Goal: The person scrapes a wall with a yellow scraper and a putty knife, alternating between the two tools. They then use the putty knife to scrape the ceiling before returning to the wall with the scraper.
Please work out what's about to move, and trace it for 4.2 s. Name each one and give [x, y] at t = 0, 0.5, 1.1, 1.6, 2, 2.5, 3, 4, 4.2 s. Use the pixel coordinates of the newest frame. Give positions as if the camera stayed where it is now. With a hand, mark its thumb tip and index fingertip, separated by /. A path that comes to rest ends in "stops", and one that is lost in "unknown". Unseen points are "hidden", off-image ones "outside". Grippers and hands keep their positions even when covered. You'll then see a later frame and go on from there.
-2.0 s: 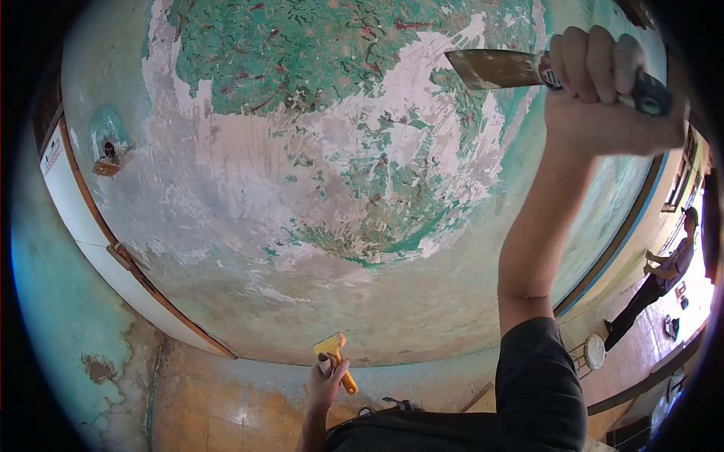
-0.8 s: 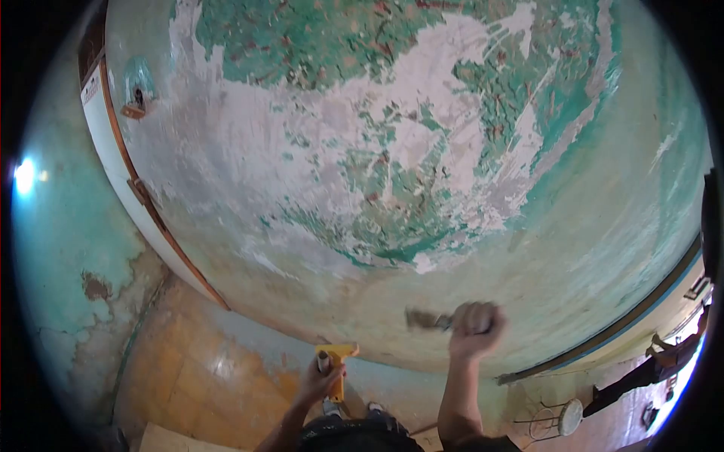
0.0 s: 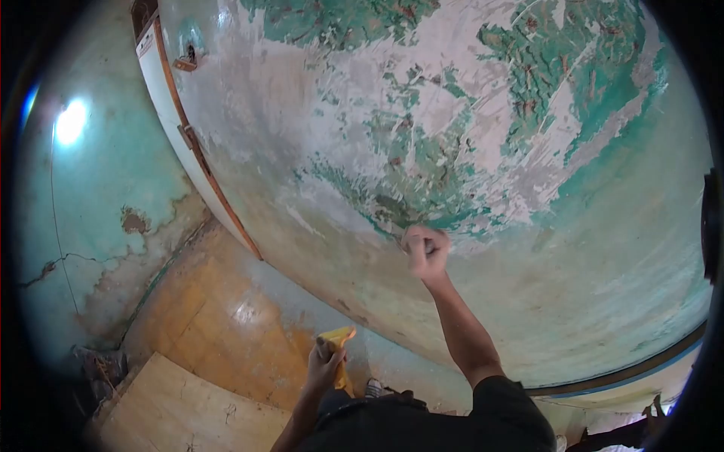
yellow scraper: [338, 349] [353, 335] [387, 335] [379, 322] [368, 332] [363, 341] [339, 316] [291, 248] [292, 248]
putty knife with green and black handle: [412, 241] [414, 359] [401, 328] [379, 330] [371, 336] [370, 342] [363, 323] [298, 250] [300, 251]
left hand: [342, 350]/[340, 350] [356, 335]/[353, 332] [379, 323]/[390, 329] [365, 315]/[379, 318] [359, 322]/[372, 324] [359, 328]/[369, 332] [348, 305]/[350, 315] [294, 237]/[300, 245] [295, 239]/[302, 243]
right hand: [416, 246]/[420, 261] [446, 350]/[431, 348] [453, 327]/[428, 320] [406, 341]/[396, 340] [393, 364]/[381, 351] [396, 354]/[392, 347] [365, 335]/[363, 336] [303, 240]/[301, 240] [307, 240]/[303, 245]

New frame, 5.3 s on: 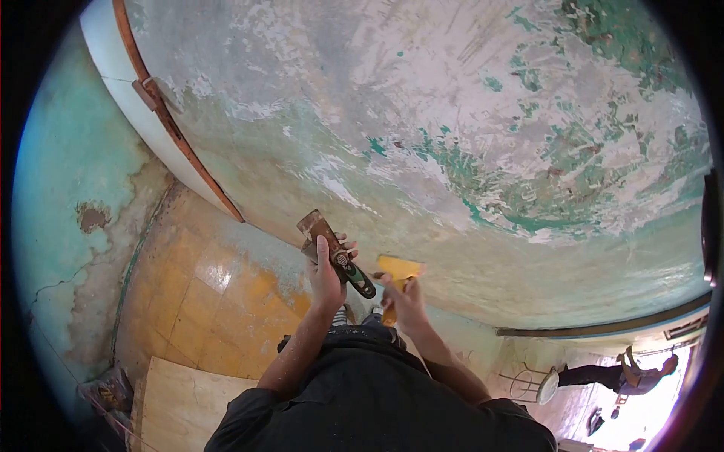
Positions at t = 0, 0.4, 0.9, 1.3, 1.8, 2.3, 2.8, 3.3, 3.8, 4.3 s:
yellow scraper: [397, 279] [413, 268] [407, 255] [416, 187] [408, 177] stops
putty knife with green and black handle: [339, 257] [359, 254] [377, 274] [386, 229] [381, 222] [376, 218] [382, 217] [381, 221] [371, 214] [377, 214]
left hand: [320, 238]/[334, 234] [330, 250]/[331, 256] [384, 274]/[378, 257] [383, 227]/[395, 192] [376, 224]/[396, 181] [370, 222]/[396, 181] [377, 218]/[397, 181] [376, 219]/[396, 179] [370, 216]/[393, 178] [377, 219]/[400, 180]
right hand: [390, 274]/[390, 276] [389, 271]/[398, 271] [400, 261]/[402, 261] [416, 199]/[408, 200] [402, 190]/[404, 187] [400, 190]/[402, 188] [403, 181]/[405, 185] [400, 184]/[403, 182] [394, 187]/[401, 184] [403, 188]/[406, 189]

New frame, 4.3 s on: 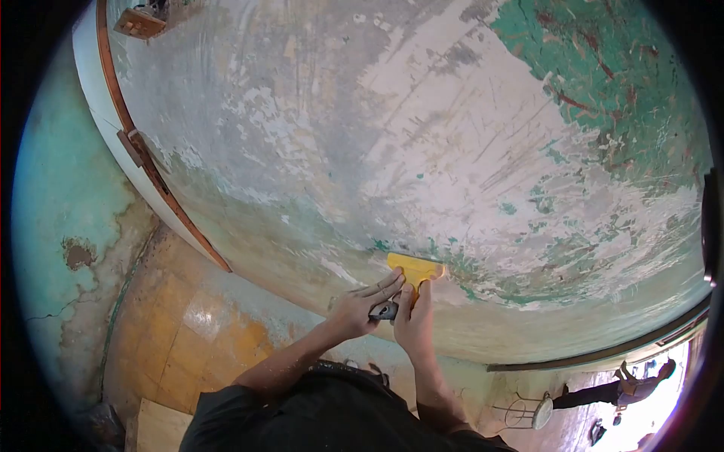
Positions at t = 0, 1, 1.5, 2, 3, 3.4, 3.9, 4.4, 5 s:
yellow scraper: [414, 272] [410, 270] [410, 272] [411, 272] [410, 271] [411, 271] [400, 254] [397, 269] [422, 331]
putty knife with green and black handle: [382, 310] [381, 307] [382, 310] [379, 309] [381, 307] [380, 309] [373, 297] [371, 305] [362, 331]
left hand: [381, 311]/[405, 280] [380, 309]/[399, 277] [379, 310]/[397, 277] [378, 301]/[390, 269] [382, 309]/[398, 275] [378, 305]/[392, 270] [378, 297]/[390, 263] [369, 301]/[385, 271] [383, 336]/[393, 325]
right hand: [408, 287]/[409, 285] [405, 287]/[409, 281] [401, 284]/[403, 277] [399, 281]/[400, 281] [404, 289]/[407, 281] [401, 280]/[405, 272] [397, 274]/[402, 266] [391, 280]/[395, 275] [408, 333]/[410, 332]

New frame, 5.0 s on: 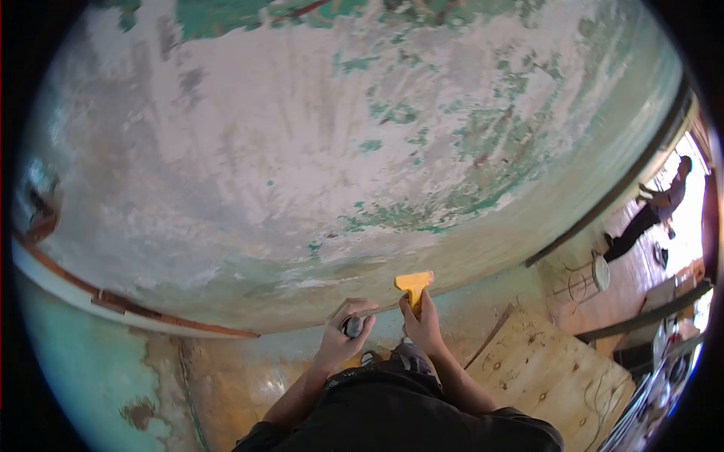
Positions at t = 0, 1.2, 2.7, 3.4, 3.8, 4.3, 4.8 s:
yellow scraper: [414, 289] [367, 281] [440, 233] [397, 264] [409, 267] [303, 307] [303, 315]
putty knife with green and black handle: [352, 328] [296, 300] [301, 297] [300, 301] [287, 298] [270, 290] [273, 299]
left hand: [373, 320]/[374, 306] [318, 311]/[317, 304] [320, 314]/[324, 301] [319, 318]/[323, 305] [307, 314]/[309, 302] [259, 305]/[310, 267] [265, 325]/[312, 279]
right hand: [401, 300]/[405, 297] [362, 291]/[383, 278] [424, 249]/[441, 245] [392, 276]/[412, 270] [394, 283]/[418, 283] [295, 319]/[310, 305] [294, 329]/[308, 315]

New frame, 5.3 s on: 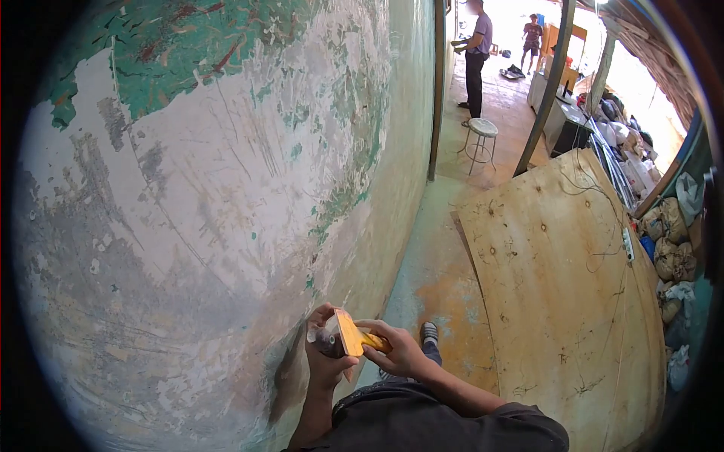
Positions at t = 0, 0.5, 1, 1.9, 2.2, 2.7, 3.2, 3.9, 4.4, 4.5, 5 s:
yellow scraper: [355, 337] [344, 261] [336, 257] [342, 236] [342, 235] [341, 233] [322, 282] [338, 224] [337, 275] [344, 271] [333, 217]
putty knife with green and black handle: [329, 344] [324, 354] [327, 351] [314, 360] [314, 366] [304, 383] [314, 381] [310, 377] [327, 391] [318, 393] [305, 388]
left hand: [356, 361]/[323, 305] [355, 358]/[316, 315] [358, 354]/[326, 314] [349, 366]/[316, 314] [347, 371]/[314, 319] [338, 389]/[299, 335] [345, 389]/[314, 335] [339, 389]/[311, 337] [358, 399]/[329, 345] [351, 403]/[320, 352] [334, 393]/[309, 354]
right hand: [362, 347]/[359, 324] [352, 272]/[357, 251] [344, 267]/[350, 246] [342, 251]/[352, 231] [343, 252]/[352, 232] [343, 256]/[351, 235] [327, 292]/[334, 265] [337, 249]/[349, 228] [348, 291]/[349, 266] [350, 288]/[353, 264] [342, 227]/[346, 207]

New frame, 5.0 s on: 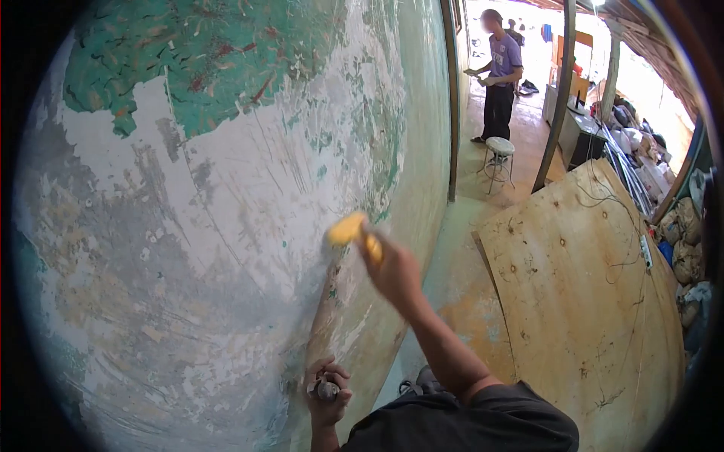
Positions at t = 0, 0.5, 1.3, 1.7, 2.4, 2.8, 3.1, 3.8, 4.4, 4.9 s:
yellow scraper: [354, 232] [390, 311] [425, 296] [454, 292] [476, 248] [483, 241] [477, 249] [377, 3] outside [371, 5]
putty knife with green and black handle: [324, 389] [353, 379] [421, 312] [464, 308] [483, 258] [477, 260] [474, 272] [470, 255] [433, 316] [419, 308]
left hand: [350, 393]/[329, 358] [383, 384]/[363, 350] [432, 306]/[397, 286] [477, 296]/[422, 289] [503, 244]/[449, 229] [491, 253]/[452, 232] [485, 257]/[450, 243] [474, 234]/[448, 206] [443, 279]/[393, 283] [430, 277]/[390, 276]
right hand: [363, 240]/[367, 223] [396, 317]/[400, 319] [443, 301]/[425, 296] [475, 290]/[455, 292] [498, 252]/[478, 251] [502, 240]/[488, 257] [494, 251]/[486, 269] [387, 12]/[372, 23] outside/[366, 6] [385, 19]/[383, 6]

